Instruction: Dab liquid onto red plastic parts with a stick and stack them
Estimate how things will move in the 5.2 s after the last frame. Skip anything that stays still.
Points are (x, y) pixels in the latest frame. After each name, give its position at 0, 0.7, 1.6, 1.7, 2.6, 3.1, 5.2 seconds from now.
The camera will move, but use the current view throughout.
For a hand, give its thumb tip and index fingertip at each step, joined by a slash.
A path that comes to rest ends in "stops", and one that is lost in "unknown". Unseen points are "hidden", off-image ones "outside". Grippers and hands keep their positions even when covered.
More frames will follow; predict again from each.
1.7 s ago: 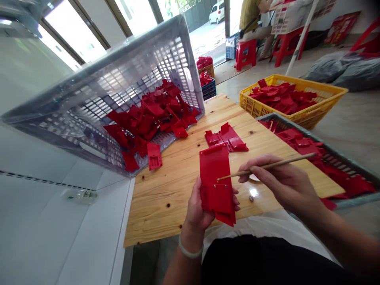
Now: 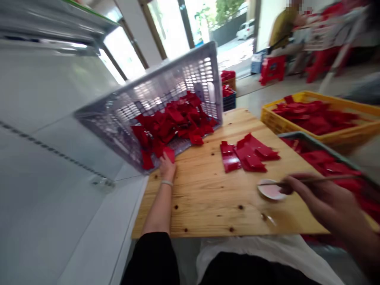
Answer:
thin wooden stick: hidden (296, 186) (323, 185) (318, 191) (292, 185) (285, 185) hidden
red plastic panel with flap: (168, 154) (208, 176) (221, 185) (223, 186) (222, 188) (225, 189) (247, 152)
left hand: (178, 162)/(165, 153) (198, 172)/(212, 170) (211, 180)/(228, 183) (216, 184)/(228, 181) (211, 183)/(233, 186) (209, 181)/(244, 197) (197, 130)/(191, 128)

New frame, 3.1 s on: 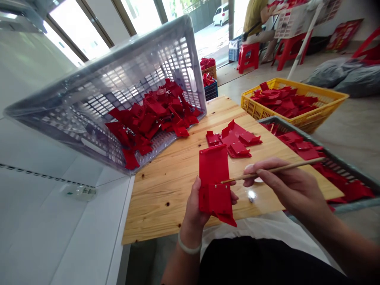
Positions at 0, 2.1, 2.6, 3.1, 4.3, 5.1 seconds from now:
thin wooden stick: (273, 170) hidden hidden (289, 163) (276, 164) (283, 188)
red plastic panel with flap: (215, 184) (234, 139) stops
red plastic panel with flap: hidden hidden (161, 151) (161, 161) (197, 184) (216, 194)
red plastic panel with flap: hidden hidden (170, 166) (167, 192) stops
left hand: (198, 174)/(233, 186) (181, 122)/(174, 121) (165, 156)/(165, 157) (165, 168)/(161, 162) (185, 172)/(199, 169) (197, 177)/(226, 183)

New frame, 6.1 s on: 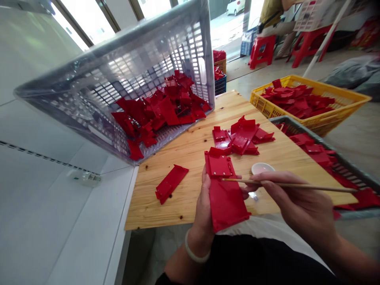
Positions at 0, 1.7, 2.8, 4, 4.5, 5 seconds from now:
thin wooden stick: (289, 185) (345, 181) (292, 165) (309, 162) (306, 169) (277, 170)
red plastic panel with flap: (226, 191) (227, 139) (221, 137) stops
red plastic panel with flap: (172, 184) (172, 184) (178, 176) (201, 175) (217, 180) (220, 181)
left hand: (208, 172)/(225, 168) (217, 138)/(216, 133) (179, 166)/(180, 166) (199, 168)/(203, 164) (198, 168)/(231, 175) (202, 169)/(235, 181)
right hand: (263, 181)/(255, 178) (307, 175)/(299, 167) (284, 165)/(283, 168) (298, 160)/(295, 157) (285, 166)/(280, 164) (261, 171)/(254, 170)

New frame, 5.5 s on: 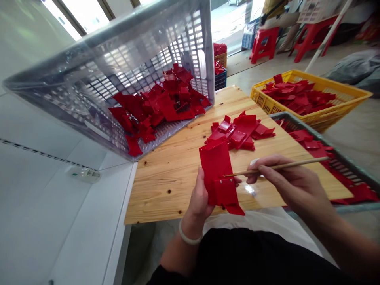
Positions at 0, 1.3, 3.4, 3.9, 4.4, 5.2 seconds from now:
thin wooden stick: (275, 168) (341, 159) hidden hidden (234, 139) hidden
red plastic panel with flap: (219, 176) (230, 127) hidden hidden hidden hidden
grey-green crate of red parts: (324, 157) (324, 157) (288, 164) (306, 160) (337, 152) (337, 152)
left hand: (201, 163)/(234, 175) (219, 117)/(226, 125) unknown
right hand: (261, 168)/(253, 167) (315, 159)/(306, 153) (320, 193)/(327, 195) unknown

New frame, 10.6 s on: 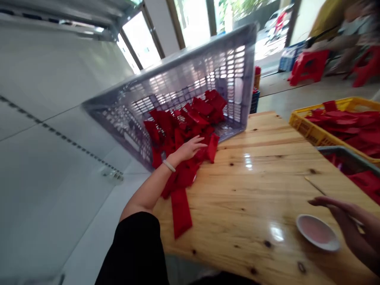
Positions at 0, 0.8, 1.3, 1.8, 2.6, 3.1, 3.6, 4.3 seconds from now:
thin wooden stick: (332, 201) (362, 225) outside outside outside outside outside outside
red plastic panel with flap: (181, 211) (186, 216) (237, 220) (243, 223) (251, 232) (268, 252) (271, 253) (273, 260)
left hand: (199, 149)/(207, 148) (194, 212)/(176, 192) (231, 208)/(239, 201) (231, 209)/(251, 216) (238, 216)/(266, 231) (243, 225)/(288, 252) (247, 227)/(281, 245) (255, 236)/(267, 232)

